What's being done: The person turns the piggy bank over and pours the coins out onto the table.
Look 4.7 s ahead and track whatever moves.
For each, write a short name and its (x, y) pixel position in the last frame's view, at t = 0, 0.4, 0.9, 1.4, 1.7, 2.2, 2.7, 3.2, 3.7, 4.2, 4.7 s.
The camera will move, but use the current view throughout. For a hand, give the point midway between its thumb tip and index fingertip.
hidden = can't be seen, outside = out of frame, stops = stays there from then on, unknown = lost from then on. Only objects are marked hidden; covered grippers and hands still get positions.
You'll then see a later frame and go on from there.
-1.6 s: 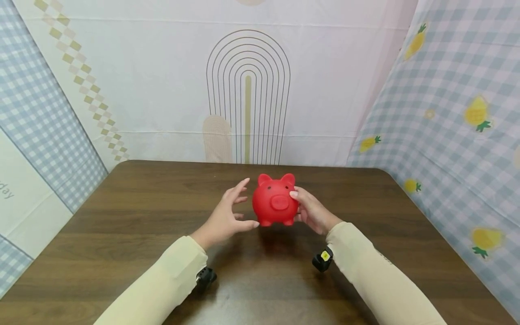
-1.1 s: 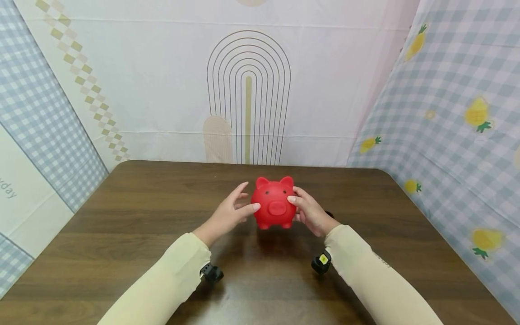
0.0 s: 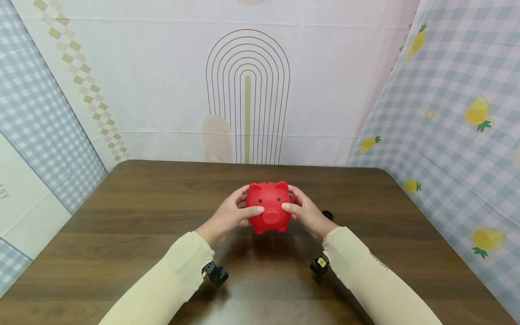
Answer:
red piggy bank: (269, 207) (266, 207) (264, 205) (264, 205) (263, 204) (264, 203) (264, 201) (262, 198) (260, 207) (259, 207) (260, 202)
right hand: (283, 195) (280, 196) (279, 200) (275, 201) (274, 200) (275, 200) (276, 199) (274, 198) (272, 204) stops

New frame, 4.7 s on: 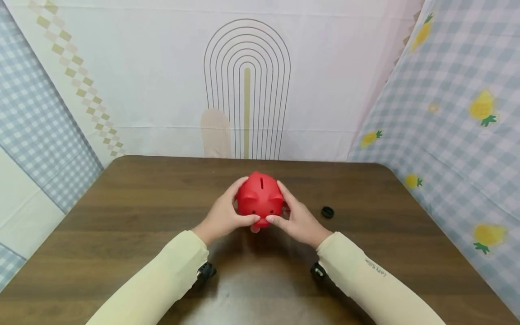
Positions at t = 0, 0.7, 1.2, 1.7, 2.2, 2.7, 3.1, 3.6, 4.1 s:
red piggy bank: (260, 200) (261, 199) (262, 194) (261, 190) (262, 189) (259, 195) (257, 204) stops

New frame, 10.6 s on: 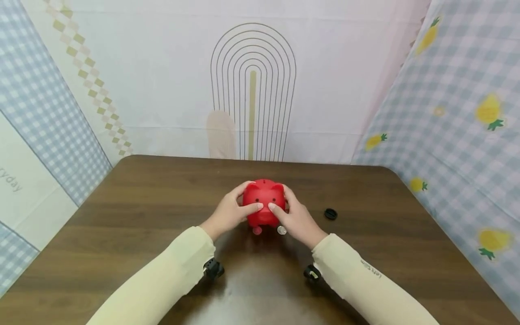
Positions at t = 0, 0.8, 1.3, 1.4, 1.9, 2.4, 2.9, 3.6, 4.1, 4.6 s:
red piggy bank: (264, 203) (264, 197) (266, 186) (265, 199) (268, 186) (268, 185) (267, 191) (268, 190) (266, 197) (267, 187)

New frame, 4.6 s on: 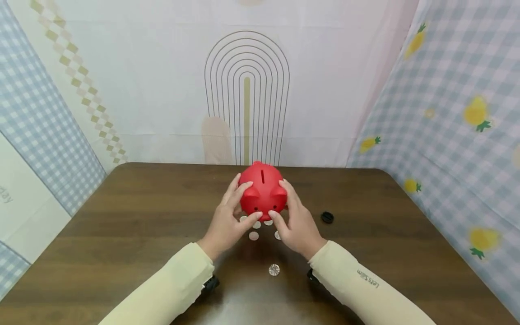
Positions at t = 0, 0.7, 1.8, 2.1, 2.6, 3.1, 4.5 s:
red piggy bank: (262, 191) (263, 191) (261, 196) (258, 205) (258, 206) (262, 188) (260, 202)

